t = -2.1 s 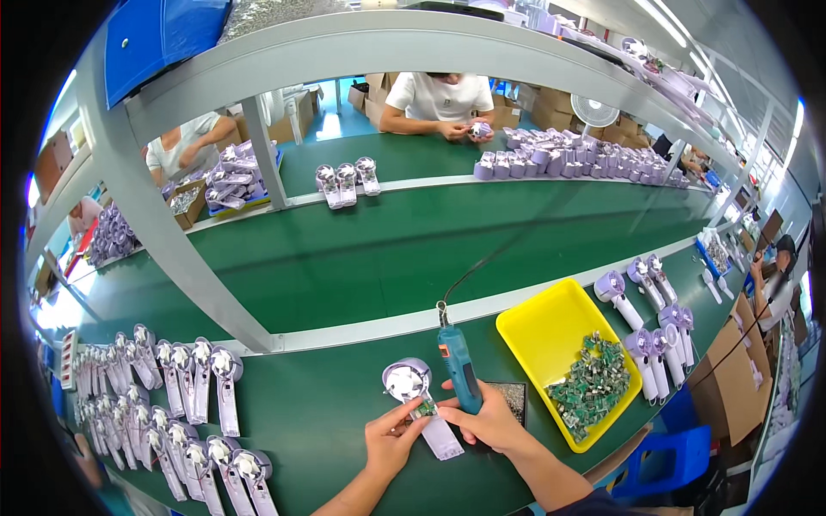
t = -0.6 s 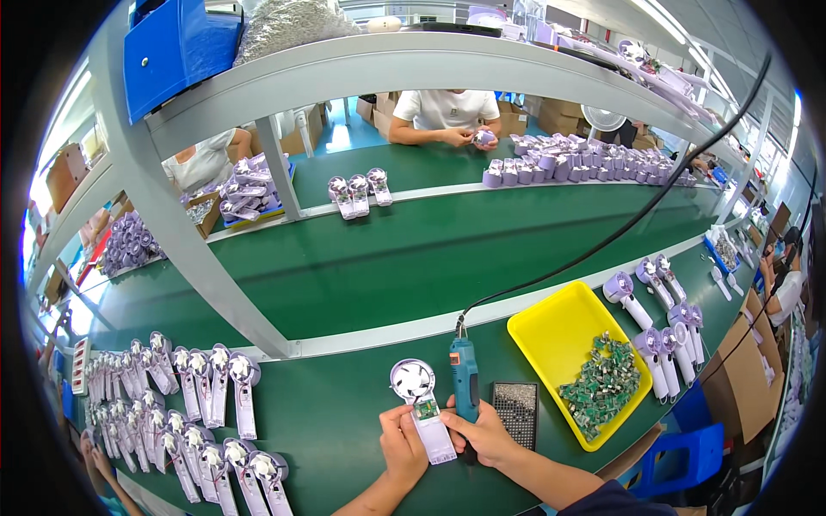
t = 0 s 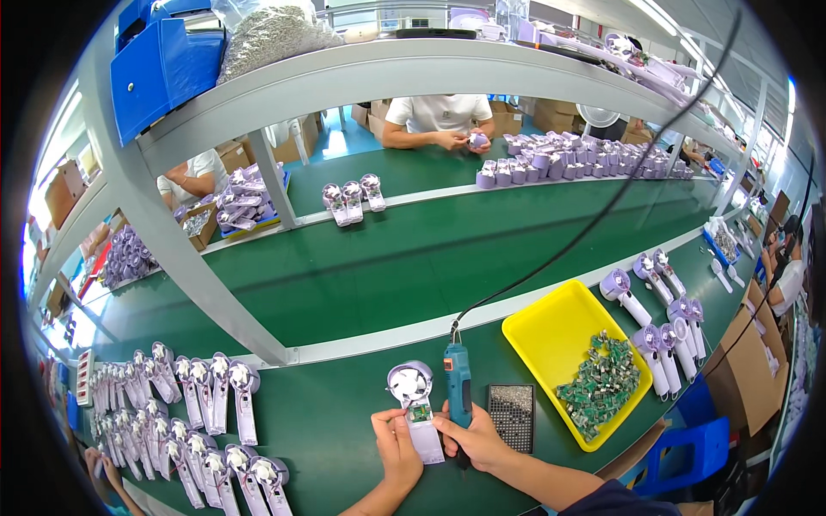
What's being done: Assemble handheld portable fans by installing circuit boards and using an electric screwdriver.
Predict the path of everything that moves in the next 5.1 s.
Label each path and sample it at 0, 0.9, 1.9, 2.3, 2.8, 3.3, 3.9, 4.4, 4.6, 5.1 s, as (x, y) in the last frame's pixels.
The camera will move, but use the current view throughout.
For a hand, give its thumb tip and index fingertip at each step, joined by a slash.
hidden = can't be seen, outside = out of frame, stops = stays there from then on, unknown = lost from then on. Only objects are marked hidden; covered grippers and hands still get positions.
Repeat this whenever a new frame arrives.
teal electric screwdriver: (458, 384) (455, 393) (558, 404) (573, 399) (550, 408) (551, 397) (551, 399) (541, 405) (539, 406) (529, 413)
lilac handheld fan housing: (418, 410) (412, 414) (404, 205) (391, 189) stops
lilac handheld fan housing: (274, 488) (274, 488) (274, 488) (274, 488) (274, 488) (274, 488) (274, 488) (287, 499) (317, 513) (378, 512)
lilac handheld fan housing: (246, 479) (246, 479) (246, 479) (246, 479) (246, 479) (246, 479) (246, 479) (260, 478) (289, 484) (345, 474)
lilac handheld fan housing: (222, 482) (222, 482) (222, 482) (222, 482) (222, 482) (222, 482) (222, 482) (233, 485) (262, 494) (315, 489)
lilac handheld fan housing: (203, 464) (203, 464) (203, 464) (203, 464) (203, 464) (203, 464) (203, 464) (214, 468) (237, 477) (283, 478)
lilac handheld fan housing: (182, 444) (182, 444) (182, 444) (182, 444) (182, 444) (182, 444) (182, 444) (197, 460) (219, 472) (261, 478)
left hand: (399, 418)/(399, 412) (394, 425)/(396, 419) (391, 202)/(391, 206) (377, 192)/(379, 192) (378, 187)/(370, 187) (427, 336)/(430, 325) (262, 468)/(201, 441) (269, 471)/(224, 445) (299, 478)/(248, 456) (352, 471)/(283, 457)
right hand: (437, 419)/(441, 411) (431, 426)/(436, 419) (521, 453)/(508, 438) (518, 454)/(512, 447) (510, 462)/(507, 451) (557, 410)/(522, 412) (560, 407)/(528, 405) (549, 412)/(518, 409) (548, 419)/(516, 416) (538, 427)/(502, 424)

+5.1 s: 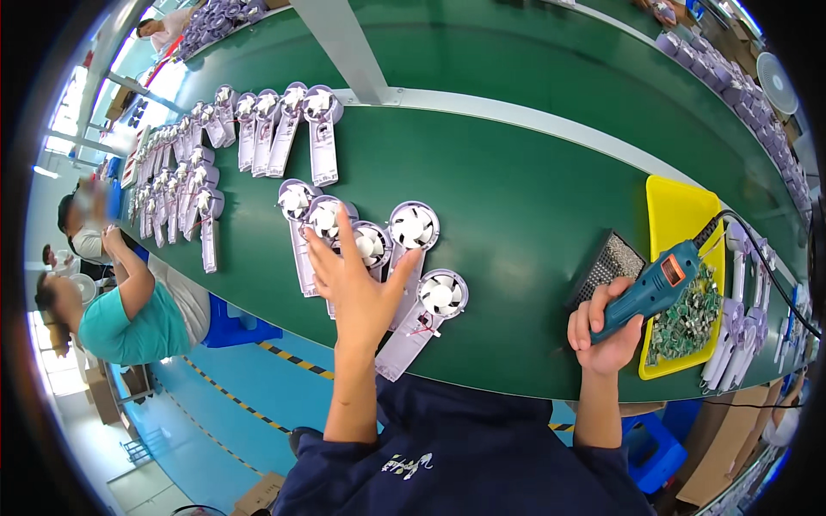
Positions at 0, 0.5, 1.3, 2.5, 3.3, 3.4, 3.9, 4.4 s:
teal electric screwdriver: (645, 294) (723, 292) (714, 255) (658, 318) (589, 371) (580, 371) (575, 387) (580, 373)
lilac handheld fan housing: (425, 320) (445, 304) (519, 303) (539, 291) stops
small green circuit board: hidden hidden hidden (581, 320) (554, 386) (545, 388) (531, 403) (526, 396)
left hand: (416, 254)/(340, 210) (425, 331)/(438, 316) (498, 295)/(501, 291) (565, 327)/(580, 302) (546, 395)/(555, 377) (537, 400)/(546, 382) (524, 412)/(529, 393) (519, 404)/(524, 383)
right hand: (645, 318)/(612, 286) (677, 307)/(687, 293) (701, 284)/(716, 278) (573, 341)/(617, 310) (542, 406)/(549, 371) (533, 400)/(541, 367) (517, 417)/(525, 382) (522, 411)/(526, 379)

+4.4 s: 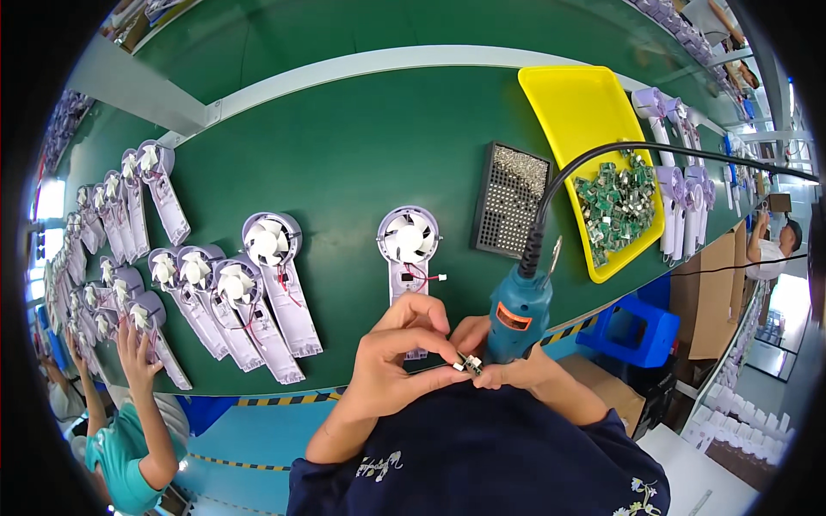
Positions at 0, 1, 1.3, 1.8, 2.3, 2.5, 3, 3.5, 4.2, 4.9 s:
teal electric screwdriver: (518, 315) (494, 265) (443, 265) (424, 263) (448, 240) (445, 240) (438, 238) (421, 240) (687, 198) (647, 207)
lilac handheld fan housing: (409, 264) (409, 264) (408, 282) (400, 286) (400, 266) (406, 261) (408, 260) (423, 274) (457, 186) (456, 186)
small green circuit board: (469, 365) (459, 296) (429, 290) (423, 288) (417, 286) (417, 284) (408, 289) (404, 292) (433, 205) (438, 209)
left hand: (465, 378)/(458, 356) (400, 279)/(400, 268) (393, 273)/(387, 267) (398, 275)/(395, 264) (402, 280)/(396, 269) (399, 279)/(394, 269) (409, 301)/(407, 276) (407, 305)/(403, 276) (433, 222)/(431, 191) unknown
right hand: (473, 382)/(462, 345) (462, 317)/(467, 283) (436, 313)/(441, 272) (430, 304)/(435, 263) (427, 283)/(445, 265) (424, 284)/(445, 262) (421, 285)/(441, 261) (416, 285)/(431, 259) (697, 267)/(658, 163) (659, 261)/(598, 177)

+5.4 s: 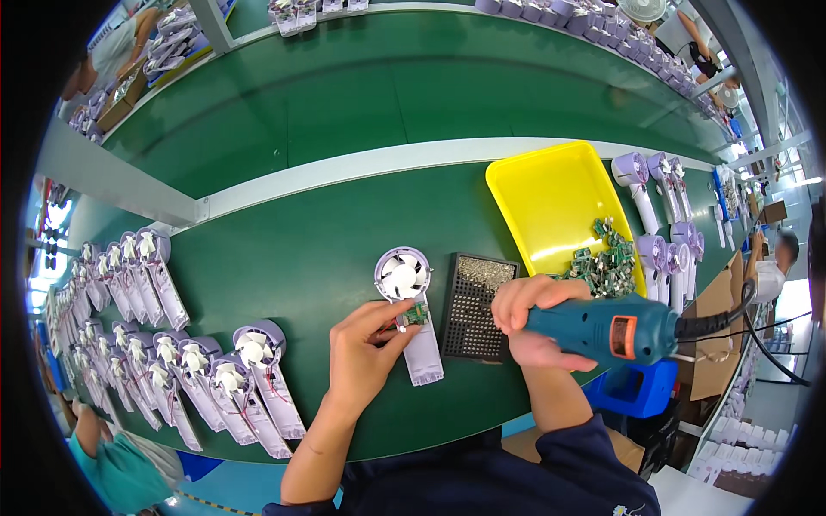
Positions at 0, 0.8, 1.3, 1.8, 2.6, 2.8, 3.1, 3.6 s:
teal electric screwdriver: (596, 328) (567, 388) (553, 401) (550, 391) (545, 403) (537, 402) (581, 266) (451, 257)
lilac handheld fan housing: (412, 312) (405, 313) (405, 316) (405, 316) (404, 319) (405, 318) (394, 310) (387, 317)
small green circuit board: (413, 316) (426, 313) (429, 317) (429, 314) (429, 315) (429, 313) (420, 309) (408, 316)
right hand: (595, 382)/(544, 299) (568, 440)/(508, 348) (552, 452)/(493, 359) (558, 449)/(495, 349) (552, 451)/(478, 351) (536, 455)/(463, 358) (628, 281)/(547, 240) (427, 322)/(430, 287)

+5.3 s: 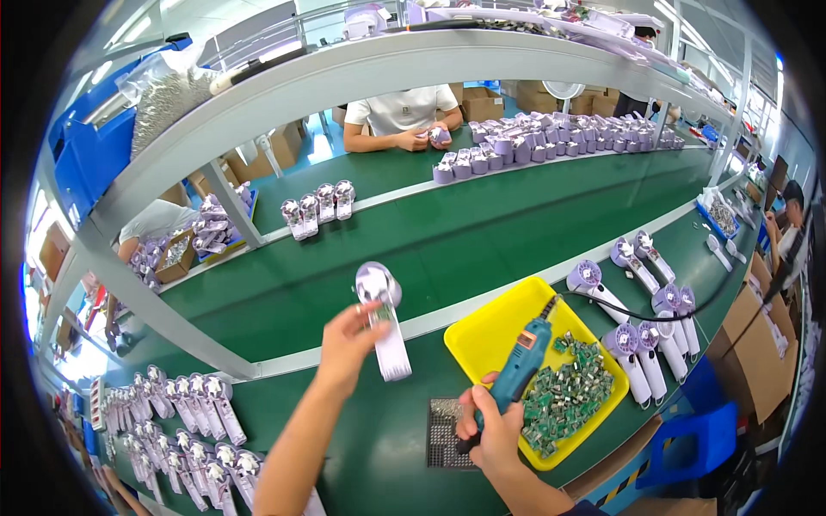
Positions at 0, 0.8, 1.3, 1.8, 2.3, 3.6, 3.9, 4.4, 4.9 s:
teal electric screwdriver: (518, 368) (546, 389) (524, 398) (508, 386) (510, 380) (537, 408) (443, 471) (456, 487) (455, 492)
lilac handheld fan housing: (383, 317) (365, 200) (363, 187) (360, 216) (360, 216) (360, 216) hidden hidden hidden
lilac handheld fan housing: (307, 480) (307, 480) (307, 480) (307, 480) (312, 478) (388, 462) stops
small green circuit board: hidden hidden hidden hidden hidden (495, 458) (412, 503) outside outside
left hand: (387, 326)/(382, 307) (362, 203)/(357, 194) (368, 217)/(351, 201) (346, 368)/(342, 352) (316, 496)/(309, 473) (437, 491)/(427, 465) (408, 507)/(399, 493) outside outside
right hand: (475, 388)/(484, 379) (489, 422)/(492, 416) (490, 429)/(495, 421) (479, 420)/(474, 407) (496, 397)/(492, 388) (496, 468)/(507, 423) outside/(418, 474) outside/(422, 491) outside/(420, 507)

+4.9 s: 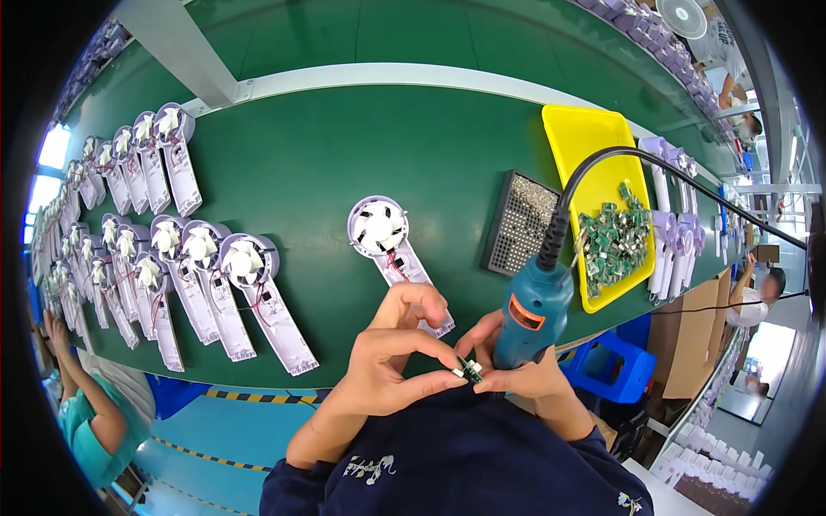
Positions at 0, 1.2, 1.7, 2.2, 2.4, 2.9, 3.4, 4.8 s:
teal electric screwdriver: (532, 313) (531, 252) (517, 263) (446, 301) (445, 299) (461, 276) stops
lilac handheld fan housing: (394, 257) (399, 263) (425, 294) (430, 311) (428, 312) stops
small green circuit board: (469, 370) (481, 296) (471, 304) (453, 307) (446, 308) (428, 310) stops
left hand: (462, 386)/(458, 367) (404, 297)/(393, 251) (416, 292)/(417, 282) (408, 294)/(404, 281) (405, 296)/(402, 283) (408, 305)/(405, 295) (412, 306)/(412, 293) (423, 323)/(421, 298)
right hand: (472, 391)/(473, 328) (479, 321)/(486, 275) (473, 330)/(475, 287) (444, 333)/(456, 293) (448, 330)/(459, 288) (435, 315)/(457, 291) stops

